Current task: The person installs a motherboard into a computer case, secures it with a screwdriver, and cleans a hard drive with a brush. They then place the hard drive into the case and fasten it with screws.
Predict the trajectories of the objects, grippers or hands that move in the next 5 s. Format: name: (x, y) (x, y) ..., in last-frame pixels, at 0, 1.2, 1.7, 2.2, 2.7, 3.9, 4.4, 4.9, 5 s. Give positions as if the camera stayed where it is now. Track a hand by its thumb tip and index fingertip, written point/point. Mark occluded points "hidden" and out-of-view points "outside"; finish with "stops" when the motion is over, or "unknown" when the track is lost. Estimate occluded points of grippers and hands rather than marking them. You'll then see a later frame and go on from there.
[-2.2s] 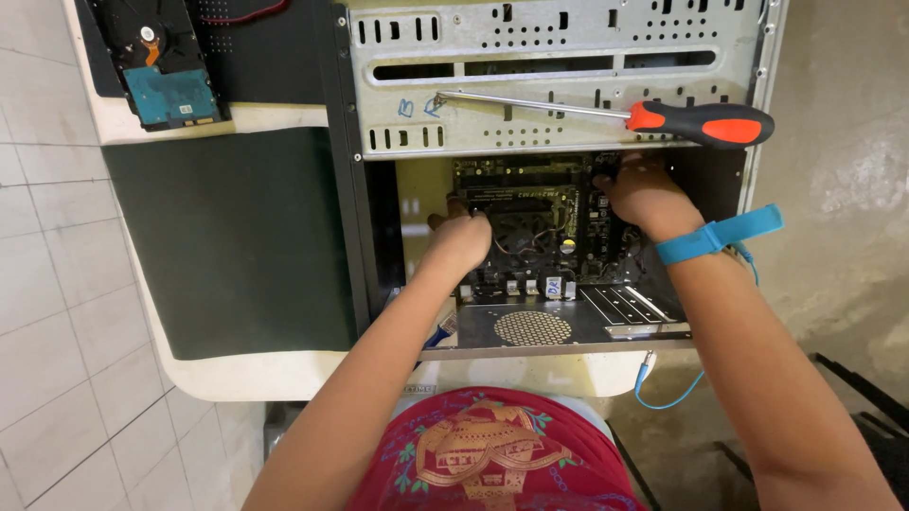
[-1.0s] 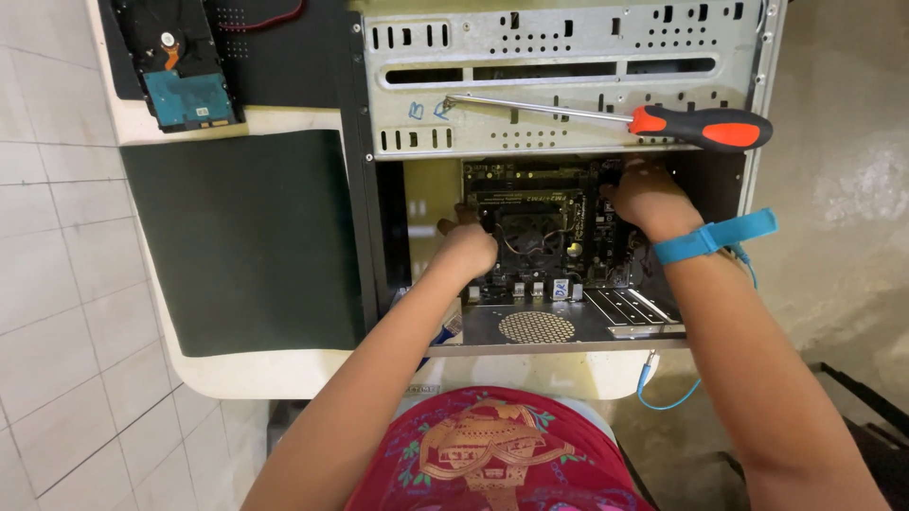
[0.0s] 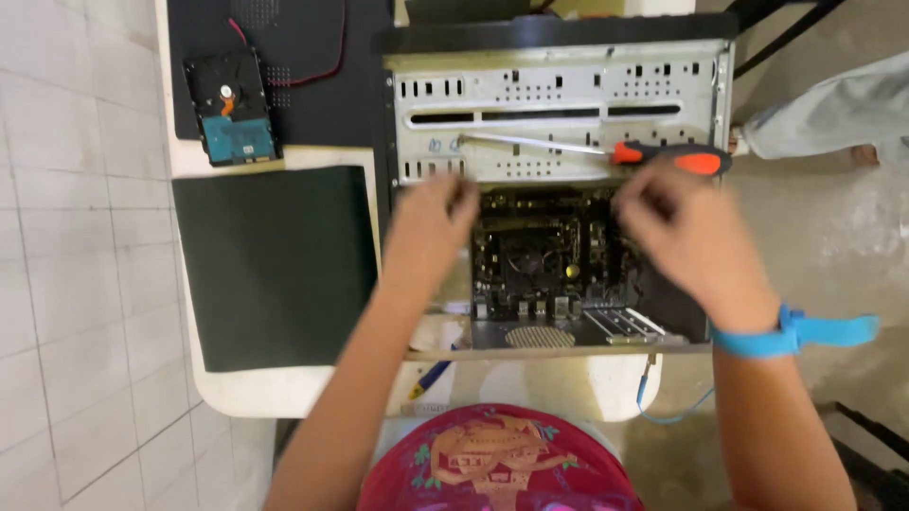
orange and black screwdriver: (619, 152) (655, 314) (677, 326) (685, 296) (699, 281) (631, 253) (574, 208) (564, 203) (562, 204)
left hand: (475, 194)/(473, 206) (486, 256)/(487, 239) (492, 284)/(505, 274) (505, 278)/(513, 273) (513, 248)/(522, 237) (462, 228)/(462, 206) (457, 238)/(475, 195) stops
right hand: (630, 204)/(623, 210) (679, 354)/(682, 342) (698, 365)/(703, 344) (711, 327)/(718, 302) (718, 314)/(727, 291) (675, 301)/(671, 274) (600, 235)/(605, 209) (585, 226)/(593, 200) (583, 226)/(587, 202)

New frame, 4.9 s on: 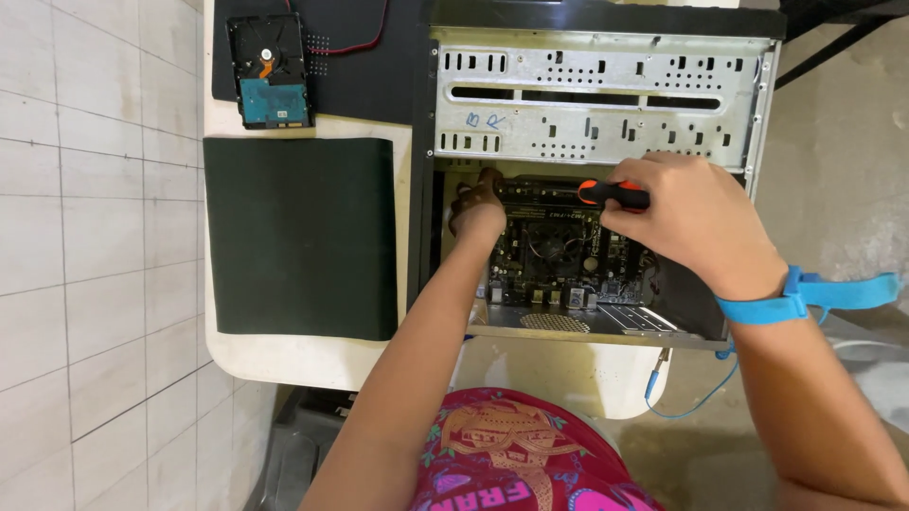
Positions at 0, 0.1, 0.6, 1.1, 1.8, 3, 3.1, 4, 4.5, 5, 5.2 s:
orange and black screwdriver: (588, 192) (586, 192) (564, 175) (518, 167) (528, 169) (522, 172) (524, 176) (533, 163) (537, 164) (496, 198) (495, 202)
left hand: (480, 222)/(496, 178) (481, 224)/(494, 178) (484, 227)/(496, 178) (493, 220)/(492, 175) (550, 201)/(526, 164) (535, 192)/(532, 149) (536, 195)/(544, 156) (539, 186)/(531, 154) (535, 190)/(540, 155) (353, 286)/(366, 288) (417, 355)/(431, 349)
right hand: (613, 209)/(622, 184) (611, 209)/(616, 186) (579, 207)/(580, 157) (506, 181)/(517, 154) (533, 164)/(563, 158) (530, 207)/(516, 133) (542, 200)/(527, 159) (534, 183)/(580, 174) (537, 181)/(587, 173) (513, 208)/(511, 165) (512, 211)/(517, 186)

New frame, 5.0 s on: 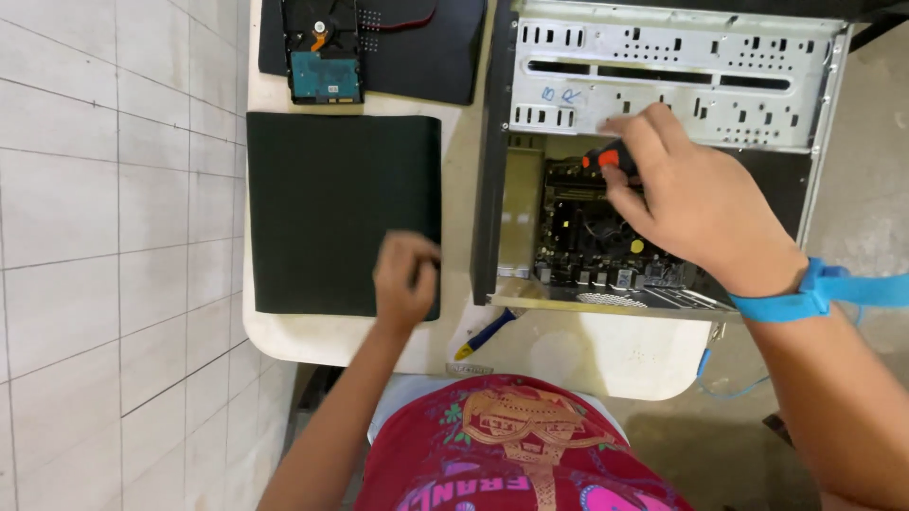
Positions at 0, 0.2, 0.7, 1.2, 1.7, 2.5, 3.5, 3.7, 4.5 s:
black motherboard with fan: (614, 230) (614, 230) (614, 230) (614, 230) (614, 230) (614, 230) (627, 219) stops
orange and black screwdriver: (592, 162) (590, 166) (651, 193) (807, 381) (827, 375) (891, 378) (804, 290) (791, 287) (788, 282)
left hand: (421, 256)/(434, 258) (460, 334)/(475, 328) (466, 320)/(471, 311) (571, 330)/(574, 318) (608, 333)/(612, 321) (743, 272)/(775, 209) (681, 195)/(630, 164) (675, 192)/(625, 164) (669, 191)/(629, 161)
right hand: (611, 171)/(611, 128) (609, 175)/(614, 150) (685, 194)/(711, 176) outside outside outside (832, 325)/(855, 307) (819, 320)/(841, 302) (808, 324)/(833, 294)

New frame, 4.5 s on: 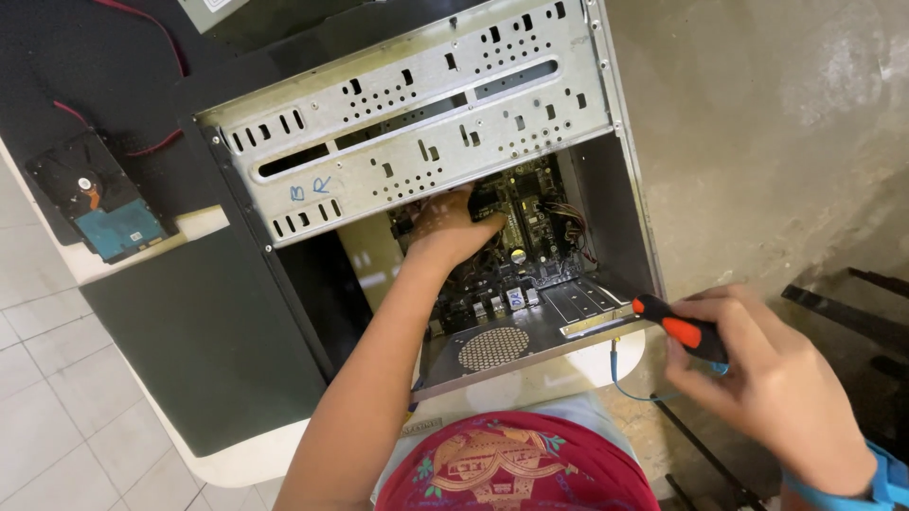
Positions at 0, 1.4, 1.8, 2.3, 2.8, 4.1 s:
orange and black screwdriver: (641, 305) (651, 300) (648, 307) (656, 310) (651, 318) (682, 330)
left hand: (510, 218)/(469, 187) (571, 254)/(531, 200) (659, 331)/(673, 300) (670, 333)/(683, 298) (668, 336)/(674, 304) (683, 326)/(674, 310)
right hand: (673, 349)/(685, 311) (684, 284)/(753, 323) (703, 368)/(701, 319) (688, 342)/(689, 323) (669, 343)/(753, 369) (698, 385)/(712, 304)

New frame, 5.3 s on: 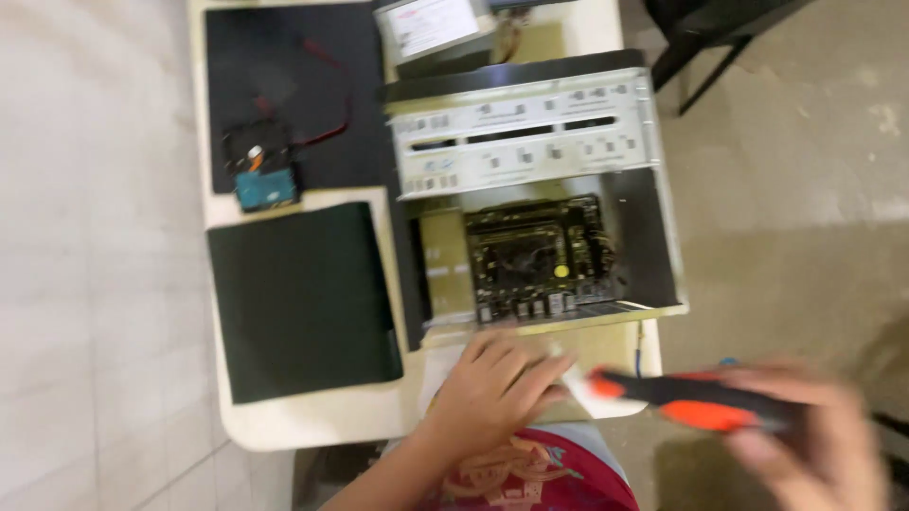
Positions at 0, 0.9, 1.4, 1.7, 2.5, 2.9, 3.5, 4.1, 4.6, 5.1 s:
orange and black screwdriver: (599, 383) (428, 369) (445, 357) stops
blue and yellow brush: hidden (445, 397) (471, 431) (444, 412) (450, 402) (426, 401) (441, 408) (332, 317) (332, 466) (338, 500)
hard drive: (260, 166) (260, 166) (260, 166) (260, 167) (255, 164) (255, 164) (250, 163) (306, 354) (263, 363) (276, 382)
left hand: (569, 390)/(567, 359) (399, 384)/(406, 379) (315, 215)/(248, 207) (276, 157)/(213, 156) (237, 160)/(230, 162) (392, 299)/(384, 296) (288, 182)/(234, 141) (254, 369)/(326, 327) (205, 394)/(289, 338) (209, 404)/(302, 353)
right hand: (735, 440)/(747, 381) (454, 403)/(435, 390) (477, 449)/(476, 441) (471, 441)/(465, 421) (480, 435)/(477, 416) (459, 424)/(451, 416) (470, 435)/(466, 404) (341, 374)/(322, 353) outside/(310, 487) outside/(337, 490)

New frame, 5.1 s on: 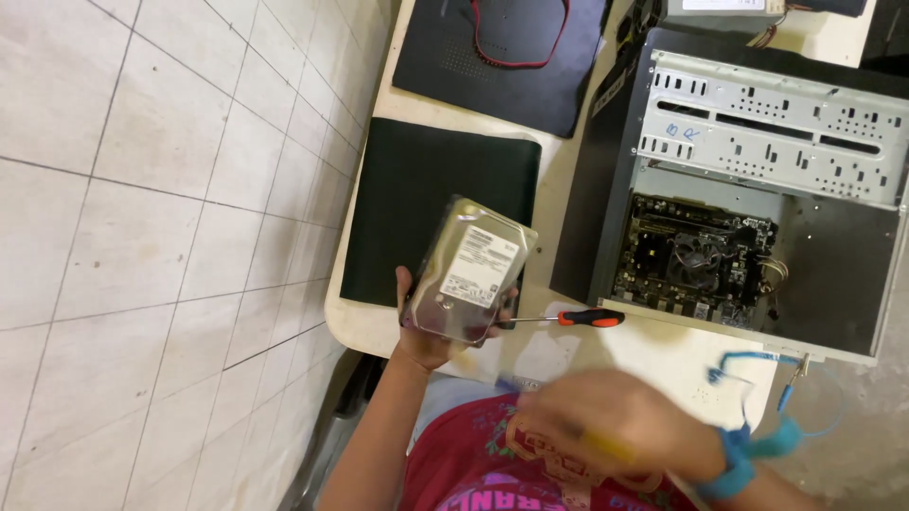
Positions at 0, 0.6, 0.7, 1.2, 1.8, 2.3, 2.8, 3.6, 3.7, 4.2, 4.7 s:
blue and yellow brush: (537, 400) (567, 309) (524, 425) (519, 291) (564, 265) (512, 319) (494, 369) (521, 357) (582, 321) (568, 289) (521, 373)
hard drive: (470, 271) (492, 287) (478, 306) (496, 279) (496, 276) (485, 270) (474, 258) (453, 249) (451, 251) (460, 270) (490, 277)
left hand: (399, 268)/(493, 254) (473, 290)/(472, 238) (465, 309)/(474, 274) (444, 257)/(474, 249) (445, 262)/(459, 244) (429, 260)/(444, 242) (418, 258)/(430, 238) (404, 255)/(403, 247) (401, 248)/(402, 242) (405, 266)/(484, 243) (434, 268)/(519, 266)
right hand: (564, 425)/(544, 390) (597, 369)/(582, 339) (556, 471)/(537, 441) (528, 326)/(520, 307) (568, 292)/(558, 275) (517, 340)/(496, 328) (501, 398)/(491, 374) (553, 400)/(536, 380) (589, 355)/(585, 343) (572, 320)/(565, 302) (540, 411)/(530, 388)

